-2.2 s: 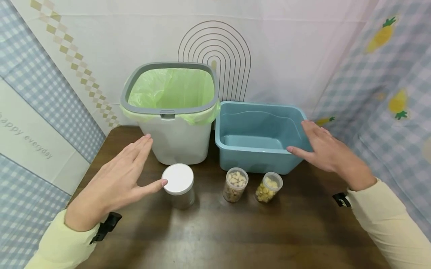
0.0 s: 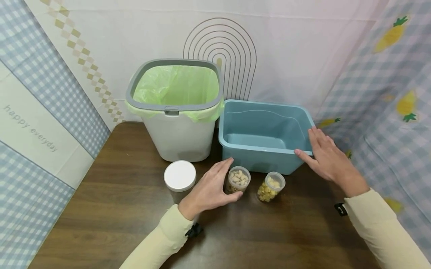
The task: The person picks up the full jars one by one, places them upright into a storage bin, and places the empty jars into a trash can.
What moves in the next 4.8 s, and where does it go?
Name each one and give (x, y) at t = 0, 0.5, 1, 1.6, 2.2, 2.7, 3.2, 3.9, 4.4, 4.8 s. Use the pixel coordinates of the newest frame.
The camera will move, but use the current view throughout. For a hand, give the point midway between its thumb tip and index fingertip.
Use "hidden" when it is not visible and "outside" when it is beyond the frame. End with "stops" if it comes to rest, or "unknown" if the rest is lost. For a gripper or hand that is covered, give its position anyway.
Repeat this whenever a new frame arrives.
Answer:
clear jar of cashew nuts: (238, 182) (238, 182) (238, 182) (239, 183) (244, 180) (251, 174) (256, 162) (266, 127) (266, 112) (264, 110)
left hand: (238, 175) (243, 175) (245, 177) (246, 180) (250, 175) (257, 167) (264, 154) (274, 117) (274, 100) (270, 100)

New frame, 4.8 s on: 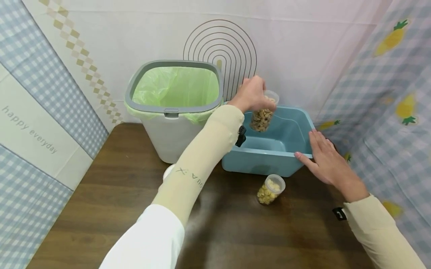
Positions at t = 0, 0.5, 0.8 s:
clear jar of cashew nuts: (264, 112) (257, 114) (254, 117)
left hand: (270, 102) (262, 104) (260, 106)

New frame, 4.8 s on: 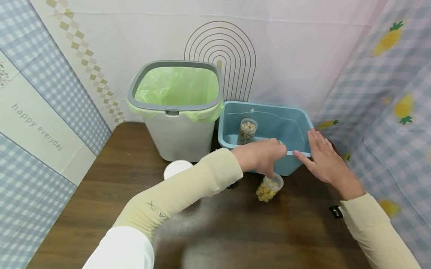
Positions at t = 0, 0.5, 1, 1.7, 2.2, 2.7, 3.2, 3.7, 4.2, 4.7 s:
small clear jar of yellow snacks: (269, 188) (269, 188) (269, 188) (270, 188) (267, 181) (276, 170) (282, 146) (278, 126) (270, 119) (266, 123)
left hand: (279, 168) (275, 181) (276, 186) (277, 185) (273, 174) (287, 162) (291, 137) (287, 114) (275, 110) (270, 117)

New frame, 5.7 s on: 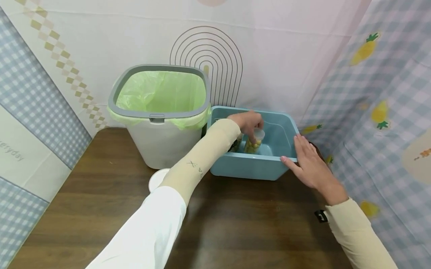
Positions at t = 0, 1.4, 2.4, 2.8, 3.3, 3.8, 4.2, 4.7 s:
left hand: (259, 138) (256, 143) (267, 127) (268, 138) (246, 152) (204, 150) (165, 129) (142, 101)

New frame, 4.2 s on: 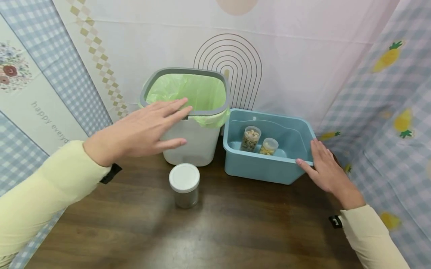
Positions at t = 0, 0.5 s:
left hand: (190, 125) (170, 99)

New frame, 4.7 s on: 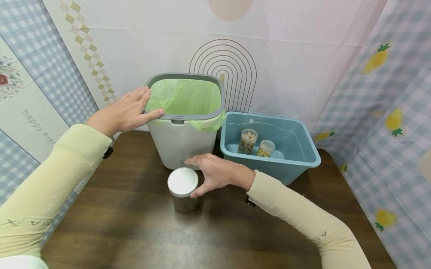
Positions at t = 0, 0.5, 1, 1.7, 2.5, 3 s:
empty clear jar with white lid: (184, 190) (183, 190) (186, 190) (200, 186) (218, 173) (227, 161)
right hand: (190, 179) (184, 183) (187, 183) (200, 178) (220, 162) (229, 149)

